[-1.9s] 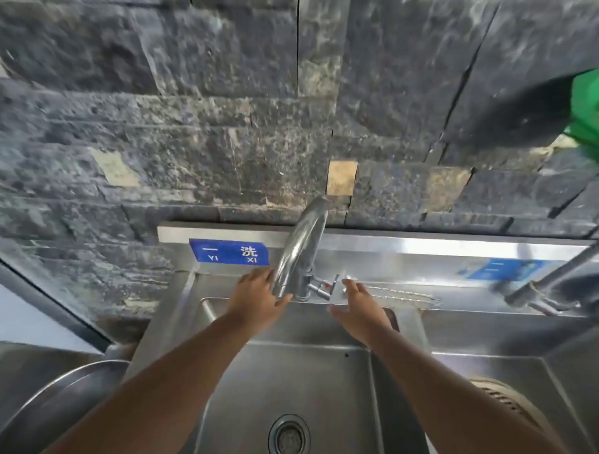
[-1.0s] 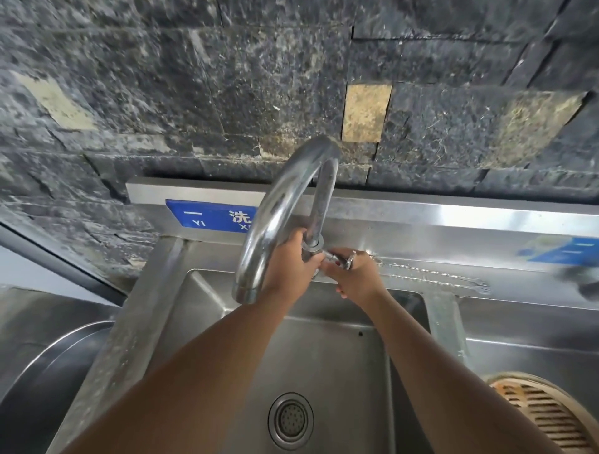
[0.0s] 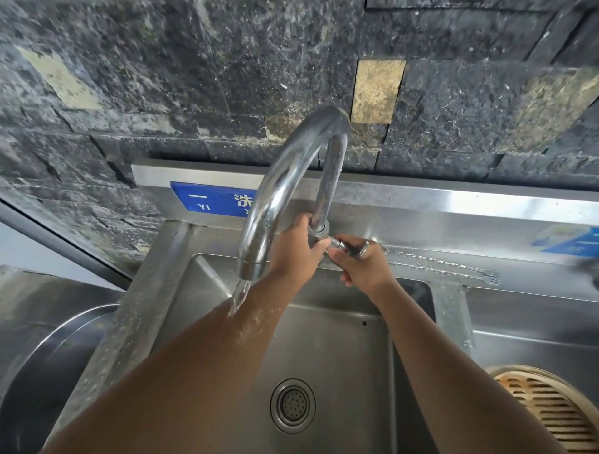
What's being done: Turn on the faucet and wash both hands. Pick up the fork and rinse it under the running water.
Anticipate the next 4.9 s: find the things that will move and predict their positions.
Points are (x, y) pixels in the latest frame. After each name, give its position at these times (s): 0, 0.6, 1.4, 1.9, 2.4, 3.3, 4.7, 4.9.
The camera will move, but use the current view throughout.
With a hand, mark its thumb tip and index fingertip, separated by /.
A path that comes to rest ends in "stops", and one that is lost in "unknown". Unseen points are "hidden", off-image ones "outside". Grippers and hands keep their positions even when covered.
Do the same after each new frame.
long twisted metal fork with spoon end: (431, 269) (431, 269) (431, 269) (422, 267) (418, 295) outside outside outside
left hand: (327, 240)/(317, 224) (328, 243)/(320, 225) (377, 302)/(368, 258) (372, 316)/(364, 262) (363, 315)/(364, 270) (242, 382)/(248, 398) (221, 416)/(225, 428) (222, 392)/(229, 404)
right hand: (330, 247)/(327, 241) (328, 259)/(332, 249) (429, 277)/(426, 261) (430, 266)/(419, 258) (424, 301)/(416, 293) (244, 402)/(227, 414) (226, 385)/(226, 350) (241, 354)/(226, 355)

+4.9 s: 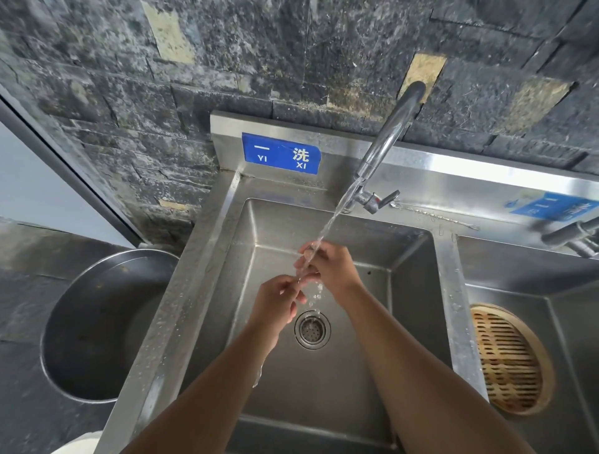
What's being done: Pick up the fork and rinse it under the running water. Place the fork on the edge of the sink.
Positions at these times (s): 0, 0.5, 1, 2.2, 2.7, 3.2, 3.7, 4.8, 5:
long twisted metal fork with spoon end: (285, 314) (316, 249) (328, 227) (292, 291) (293, 313) (290, 317) (314, 275) (425, 224) (423, 225)
left hand: (297, 284)/(304, 289) (313, 247)/(321, 261) (316, 245)/(314, 265) (302, 277)/(312, 285) (297, 296)/(306, 305) (296, 296)/(309, 304) (318, 277)/(317, 283) (408, 219)/(411, 220) (409, 218)/(412, 220)
right hand: (311, 259)/(303, 257) (342, 210)/(331, 212) (368, 177)/(354, 176) (318, 235)/(311, 230) (310, 254)/(307, 244) (308, 252)/(305, 249) (358, 230)/(345, 242) (468, 226)/(469, 228) (466, 228)/(468, 232)

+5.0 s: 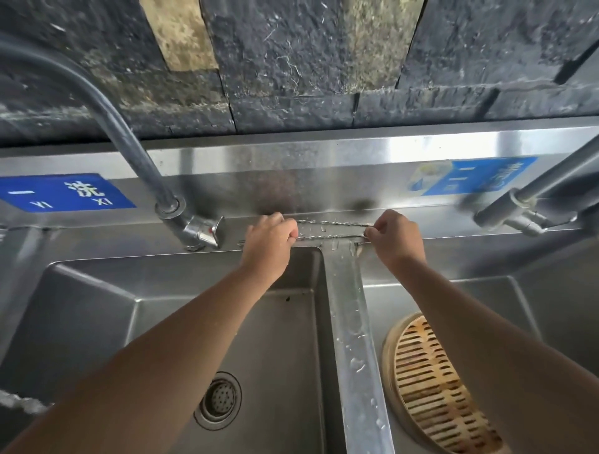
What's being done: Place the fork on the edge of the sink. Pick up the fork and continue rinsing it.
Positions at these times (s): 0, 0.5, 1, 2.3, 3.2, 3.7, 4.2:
long twisted metal fork with spoon end: (313, 238) (303, 239) stops
long twisted metal fork with spoon end: (330, 223) (330, 223) (315, 222) (301, 263) outside outside outside
left hand: (287, 235)/(293, 237) (284, 239)/(293, 240) (280, 245)/(292, 241) (269, 285)/(269, 267) (18, 447)/outside (37, 429)/(50, 429) (23, 402)/(29, 435)
right hand: (370, 230)/(374, 234) (339, 215)/(337, 212) (321, 216)/(321, 213) (308, 260)/(310, 252) (13, 430)/(36, 394) (52, 387)/(32, 381) (38, 381)/(26, 369)

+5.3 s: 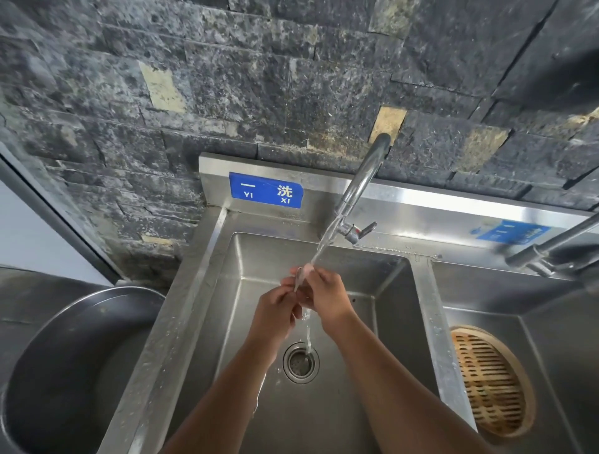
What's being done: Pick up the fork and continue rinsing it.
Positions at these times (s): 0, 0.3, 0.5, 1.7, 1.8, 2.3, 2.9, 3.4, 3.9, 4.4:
long twisted metal fork with spoon end: (279, 337) (285, 332) (288, 324) (304, 270) (310, 263) (321, 245) (335, 224) (321, 246) (298, 295) (291, 319)
left hand: (291, 296)/(305, 304) (296, 285)/(309, 297) (299, 278)/(312, 294) (297, 276)/(304, 290) (298, 278)/(304, 293) (293, 280)/(301, 295) (302, 279)/(314, 268) (301, 289)/(304, 302) (306, 271)/(316, 278) (304, 281)/(314, 295)
right hand: (303, 271)/(292, 276) (303, 276)/(304, 289) (309, 266)/(304, 281) (329, 216)/(322, 219) (336, 211)/(328, 212) (365, 189)/(362, 192) (378, 172)/(375, 177) (349, 206)/(343, 205) (318, 244)/(312, 245) (306, 279)/(311, 244)

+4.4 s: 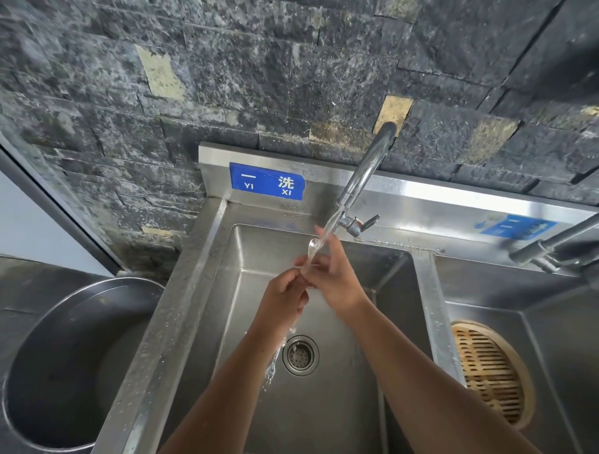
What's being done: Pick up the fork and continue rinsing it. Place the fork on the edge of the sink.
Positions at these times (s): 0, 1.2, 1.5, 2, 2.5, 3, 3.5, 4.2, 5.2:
long twisted metal fork with spoon end: (291, 312) (288, 315) (294, 316) (321, 299) (413, 312) (440, 306) (435, 301) (432, 300) (441, 304)
left hand: (305, 274)/(314, 288) (297, 289)/(313, 294) (305, 285)/(320, 284) (313, 312)/(323, 307) (414, 322)/(420, 318) (445, 315)/(446, 312) (441, 309)/(443, 305) (440, 309)/(438, 303) (420, 316)/(417, 313)
right hand: (306, 272)/(312, 236) (304, 266)/(305, 271) (314, 256)/(305, 270) (346, 237)/(336, 252) (420, 259)/(417, 266) (442, 273)/(442, 278) (431, 268)/(437, 272) (429, 267)/(438, 272) (443, 274)/(442, 279)

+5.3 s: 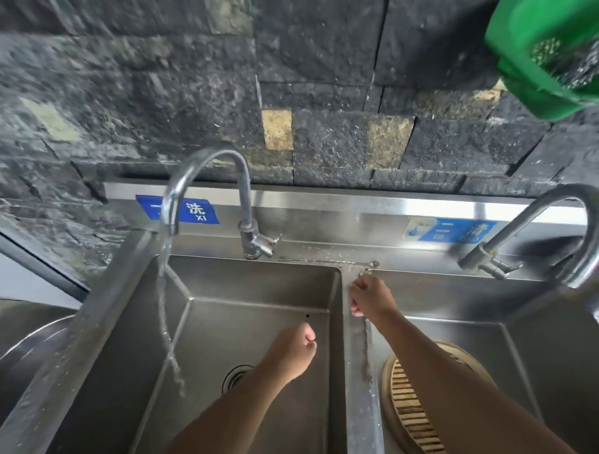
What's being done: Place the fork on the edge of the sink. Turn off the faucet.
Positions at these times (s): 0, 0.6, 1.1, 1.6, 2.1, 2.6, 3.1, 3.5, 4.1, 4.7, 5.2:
long twisted metal fork with spoon end: (366, 326) (371, 307) stops
left hand: (309, 339)/(312, 335) (246, 264)/(232, 236) (257, 235)/(250, 216) (256, 239)/(252, 221) (256, 239)/(252, 223) (256, 238)/(251, 224) (253, 237)/(250, 223) (254, 236)/(251, 224) (255, 238)/(251, 224) (254, 248)/(248, 220) (295, 317)/(292, 297)
right hand: (354, 290)/(352, 296) (267, 259)/(285, 245) (261, 253)/(268, 238) (264, 250)/(265, 240) (261, 247)/(262, 241) (261, 248)/(263, 241) (262, 247)/(264, 243) (262, 247)/(266, 242) (262, 248)/(267, 241) (261, 258)/(277, 245) (315, 319)/(311, 323)

